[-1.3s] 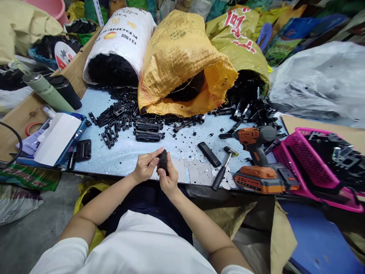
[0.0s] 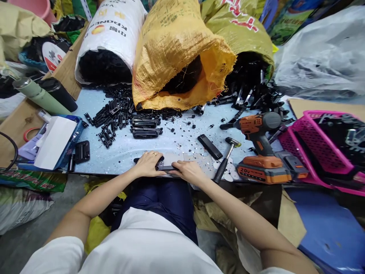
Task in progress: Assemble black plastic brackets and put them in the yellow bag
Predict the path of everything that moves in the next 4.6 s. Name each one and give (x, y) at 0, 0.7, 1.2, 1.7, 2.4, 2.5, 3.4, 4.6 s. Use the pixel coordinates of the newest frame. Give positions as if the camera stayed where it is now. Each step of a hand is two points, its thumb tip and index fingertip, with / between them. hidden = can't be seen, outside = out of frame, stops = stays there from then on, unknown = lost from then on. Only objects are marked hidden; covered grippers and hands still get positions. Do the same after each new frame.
left hand: (165, 172)/(163, 158) (167, 169)/(164, 157) (165, 133)/(168, 133) (143, 156)/(146, 151) (142, 157)/(146, 155) (143, 158)/(147, 156) (167, 170)/(166, 157) (150, 167)/(146, 171)
right hand: (170, 172)/(175, 169) (174, 168)/(179, 164) (187, 124)/(184, 122) (178, 151)/(177, 151) (169, 160)/(167, 161) (171, 158)/(170, 160) (169, 161)/(170, 162) (145, 163)/(140, 157)

